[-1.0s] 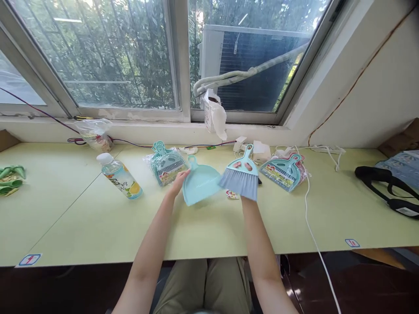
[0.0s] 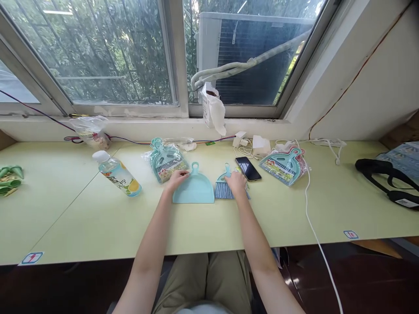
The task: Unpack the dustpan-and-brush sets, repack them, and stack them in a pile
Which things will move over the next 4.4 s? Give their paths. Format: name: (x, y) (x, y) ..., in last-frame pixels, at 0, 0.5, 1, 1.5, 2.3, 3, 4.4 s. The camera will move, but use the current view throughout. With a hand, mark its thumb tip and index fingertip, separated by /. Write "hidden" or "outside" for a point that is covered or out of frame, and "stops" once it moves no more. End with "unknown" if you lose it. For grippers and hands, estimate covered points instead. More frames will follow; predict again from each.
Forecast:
teal dustpan: (194, 188) (197, 189) (198, 189) (197, 190) (197, 190) (198, 191) (207, 189)
teal hand brush: (226, 185) (226, 185) (226, 185) (225, 185) (225, 185) (225, 184) (207, 187)
left hand: (190, 175)/(191, 175) (192, 176)/(193, 175) (193, 175)/(194, 175) (178, 165)/(182, 169) (174, 165)/(179, 167) (194, 176)/(195, 172) (204, 178)/(206, 172)
right hand: (226, 177)/(231, 178) (224, 177)/(228, 178) (225, 177)/(229, 177) (227, 169)/(227, 171) (235, 168)/(233, 169) (231, 176)/(228, 173) (212, 176)/(209, 167)

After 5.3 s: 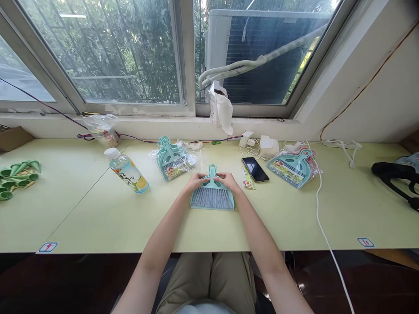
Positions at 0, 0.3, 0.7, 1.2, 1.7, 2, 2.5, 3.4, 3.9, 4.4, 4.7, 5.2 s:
teal dustpan: (212, 194) (214, 193) (215, 186) (208, 176) (207, 175) (207, 175) (202, 169) (208, 169) stops
teal hand brush: (212, 190) (214, 189) (215, 183) (208, 174) (207, 173) (207, 173) (202, 167) (208, 166) stops
colorful label card: (248, 179) (248, 179) (248, 179) (240, 177) (233, 175) (232, 178) (227, 170) (213, 176) (213, 175) (213, 175) (218, 170) (212, 173)
left hand: (211, 179)/(212, 181) (213, 178)/(213, 178) (211, 178)/(210, 176) (203, 170)/(201, 169) (201, 170)/(200, 168) (201, 170)/(200, 168) (198, 167)/(194, 163) (207, 174)/(200, 164) (207, 173)/(199, 163) (206, 172)/(198, 162) (203, 169)/(197, 162) (203, 167)/(199, 163)
right hand: (213, 179)/(214, 175) (214, 177)/(216, 173) (230, 167)/(226, 167) (231, 175)/(226, 168) (234, 178)/(234, 169) (231, 179)/(232, 172) (227, 167)/(225, 169) (218, 173)/(221, 173) (218, 173)/(221, 172) (218, 172)/(220, 172) (222, 168)/(224, 170) (214, 172)/(217, 175)

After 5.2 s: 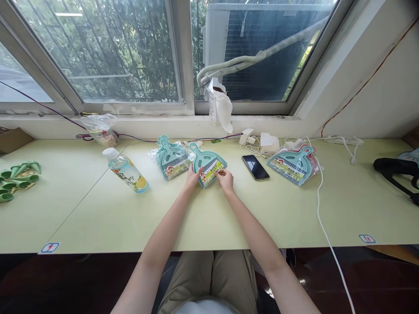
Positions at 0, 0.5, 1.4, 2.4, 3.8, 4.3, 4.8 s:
teal dustpan: (208, 166) (208, 166) (210, 166) (209, 165) (209, 166) (209, 166) (220, 160)
teal hand brush: (207, 163) (207, 163) (208, 163) (208, 163) (208, 163) (208, 163) (219, 158)
colorful label card: (211, 172) (211, 172) (214, 172) (213, 171) (213, 172) (213, 172) (223, 164)
right hand: (214, 171)/(217, 173) (217, 171)/(225, 166) (218, 169)/(220, 167) (214, 171)/(217, 168) (214, 170)/(217, 167) (214, 171)/(217, 168) (226, 166)/(229, 163)

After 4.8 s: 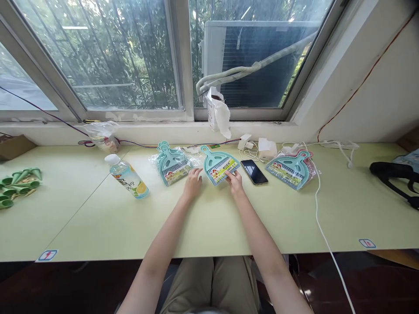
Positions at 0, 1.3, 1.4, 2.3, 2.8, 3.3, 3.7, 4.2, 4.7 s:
teal dustpan: (219, 165) (222, 176) (224, 172) (211, 169) stops
teal hand brush: (218, 163) (220, 176) (222, 170) (210, 166) stops
colorful label card: (223, 169) (229, 176) (230, 173) (216, 173) stops
clear plastic bag: (180, 161) (182, 161) (184, 162) (184, 154) (192, 160) (199, 161) (203, 161) (209, 164) (211, 165)
left hand: (201, 177)/(204, 169) (185, 169)/(186, 168) (186, 169)/(187, 168) (180, 166)/(173, 161) (198, 170)/(198, 165) (204, 175)/(207, 172) (201, 170)/(207, 169) (210, 177)/(212, 174) (211, 180)/(211, 175)
right hand: (225, 171)/(228, 168) (231, 177)/(232, 173) (231, 175)/(233, 171) (218, 174)/(221, 170) stops

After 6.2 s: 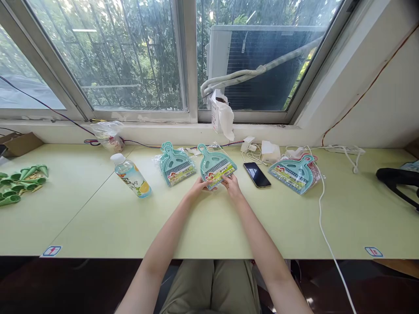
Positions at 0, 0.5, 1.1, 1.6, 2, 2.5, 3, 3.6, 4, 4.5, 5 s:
teal dustpan: (216, 167) (220, 166) (218, 168) (218, 167) (218, 168) (216, 168) (206, 166) (213, 172) (215, 172) (217, 173) (221, 169)
teal hand brush: (215, 165) (218, 164) (216, 165) (217, 165) (217, 165) (215, 166) (205, 163) (213, 169) (215, 169) (216, 170) (221, 167)
colorful label card: (219, 173) (223, 171) (221, 172) (221, 172) (221, 173) (219, 173) (209, 170) (216, 178) (217, 178) (219, 179) (222, 175)
left hand: (213, 181)/(213, 175) (216, 180)/(220, 178) (213, 179)/(213, 175) (214, 180)/(214, 176) (214, 180)/(213, 175) (213, 179)/(211, 174) (201, 176)/(199, 173) (207, 182)/(206, 182) (209, 183)/(207, 185) (209, 181)/(209, 181) (216, 190)/(216, 172)
right hand: (222, 175)/(225, 172) (224, 174)/(228, 170) (223, 175)/(226, 171) (223, 175)/(226, 172) (223, 176)/(226, 172) (227, 172)/(225, 171) (232, 176)/(233, 167) (232, 171)/(231, 172) (232, 172)/(231, 172) (231, 175)/(232, 170) (236, 173)/(242, 170)

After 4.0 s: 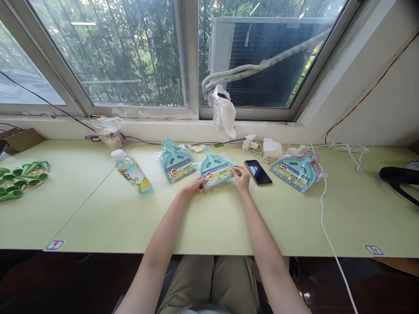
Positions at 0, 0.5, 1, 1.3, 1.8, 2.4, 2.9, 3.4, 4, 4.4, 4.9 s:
left hand: (210, 180)/(207, 182) (209, 178)/(209, 178) (217, 187)/(217, 170) (210, 173)/(213, 172) (201, 171)/(198, 167) (199, 172)/(198, 169) (209, 175)/(199, 168) (203, 170)/(198, 167) (204, 172)/(200, 171) (207, 172)/(204, 169) (204, 172)/(203, 168)
right hand: (233, 170)/(232, 170) (232, 173)/(233, 168) (237, 171)/(243, 168) (233, 170)/(238, 168) (228, 171)/(232, 168) (220, 175)/(226, 167) (221, 175)/(226, 167) (224, 172)/(226, 165) (226, 172)/(227, 165) (230, 171)/(230, 165) (229, 171)/(230, 165)

